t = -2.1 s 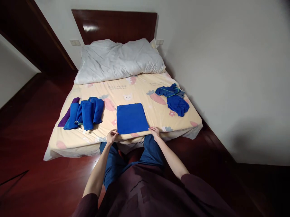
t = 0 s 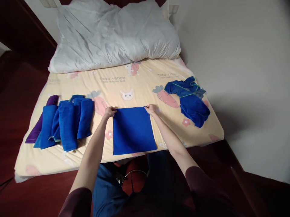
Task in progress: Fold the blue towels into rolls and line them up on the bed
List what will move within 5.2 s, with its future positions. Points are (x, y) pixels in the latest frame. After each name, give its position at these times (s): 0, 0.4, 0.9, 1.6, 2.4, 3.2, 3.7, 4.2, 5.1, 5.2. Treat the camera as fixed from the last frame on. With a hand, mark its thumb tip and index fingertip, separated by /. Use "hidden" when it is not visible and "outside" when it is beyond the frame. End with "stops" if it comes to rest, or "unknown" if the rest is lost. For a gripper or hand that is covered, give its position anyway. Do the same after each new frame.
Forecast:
left hand: (116, 111)/(115, 110) (114, 107)/(113, 107) (125, 116)/(121, 108) (126, 137)/(122, 129) (111, 162)/(110, 155) (112, 153)/(113, 152) (115, 165)/(116, 159) (114, 163)/(117, 158) (114, 157)/(116, 153) (115, 156)/(115, 153)
right hand: (144, 107)/(145, 108) (144, 103)/(145, 104) (137, 113)/(138, 106) (143, 131)/(145, 123) (158, 149)/(157, 144) (154, 144)/(154, 145) (159, 155)/(156, 151) (157, 155)/(154, 153) (154, 147)/(154, 145) (153, 147)/(154, 146)

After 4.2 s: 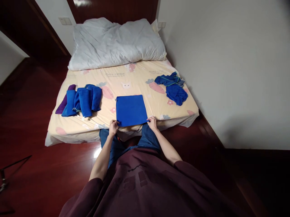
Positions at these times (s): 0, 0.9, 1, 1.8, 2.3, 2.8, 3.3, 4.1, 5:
left hand: (117, 126)/(119, 123) (117, 121)/(118, 120) (118, 121)/(118, 120) (118, 118)/(118, 120) (118, 118)/(117, 119) (119, 118)/(119, 117) (121, 124)/(122, 116) (118, 125)/(122, 120) (117, 120)/(116, 123)
right hand: (148, 122)/(146, 120) (145, 116)/(145, 116) (145, 116)/(146, 116) (147, 116)/(146, 116) (147, 115)/(146, 116) (146, 114)/(145, 112) (144, 120)/(141, 115) (147, 120)/(143, 117) (146, 115)/(148, 119)

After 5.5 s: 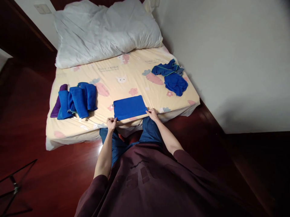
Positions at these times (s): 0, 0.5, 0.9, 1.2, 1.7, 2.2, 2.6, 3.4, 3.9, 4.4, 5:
left hand: (116, 118)/(115, 120) (119, 121)/(117, 116) (119, 120)/(120, 113) (118, 118)/(120, 112) (117, 122)/(118, 117) (117, 120)/(116, 120) (116, 120)/(116, 120) (116, 118)/(114, 118) (120, 122)/(121, 115) (117, 119)/(120, 113) (116, 119)/(116, 117)
right hand: (145, 110)/(148, 114) (148, 112)/(147, 108) (145, 114)/(141, 109) (145, 111)/(142, 108) (149, 115)/(143, 111) (146, 112)/(146, 113) (145, 112)/(147, 114) (144, 111)/(147, 113) (144, 115)/(141, 110) (145, 111)/(141, 109) (145, 111)/(145, 111)

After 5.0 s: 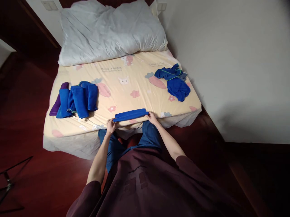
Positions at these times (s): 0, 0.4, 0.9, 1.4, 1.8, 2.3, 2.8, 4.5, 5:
blue towel: (131, 115) (130, 117) (130, 117) (130, 116) (130, 115) (129, 115) (131, 116) (95, 101) (96, 102)
left hand: (116, 122)/(116, 119) (115, 120)/(115, 119) (115, 119)/(114, 118) (123, 119)/(120, 112) (122, 121)/(118, 114) (126, 127)/(126, 125) (119, 115)/(119, 118) (93, 98)/(92, 97) (95, 98)/(91, 93)
right hand: (146, 115)/(146, 115) (146, 114)/(147, 115) (145, 113)/(146, 111) (138, 115)/(138, 108) (142, 117)/(141, 110) (141, 114)/(139, 110) (143, 117)/(139, 112) unknown

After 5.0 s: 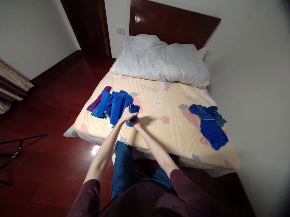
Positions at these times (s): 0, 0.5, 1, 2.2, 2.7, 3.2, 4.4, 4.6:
blue towel: (133, 114) (134, 107) stops
blue towel: (214, 134) (214, 134) (214, 134) (214, 134) (215, 130) (206, 132) (176, 150) (177, 150)
left hand: (139, 113)/(136, 106) (139, 118)/(140, 111) (139, 113)/(142, 109) (142, 171)/(149, 171) unknown

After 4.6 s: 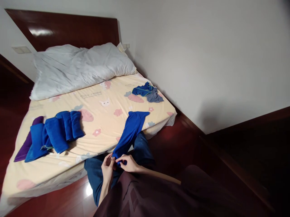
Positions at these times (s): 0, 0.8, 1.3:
blue towel: (130, 132) (127, 135) (126, 136)
left hand: (115, 157)/(112, 154) (117, 165)/(117, 155) (104, 162)/(107, 160)
right hand: (120, 164)/(115, 162) (112, 165)/(113, 162) (118, 161)/(117, 159)

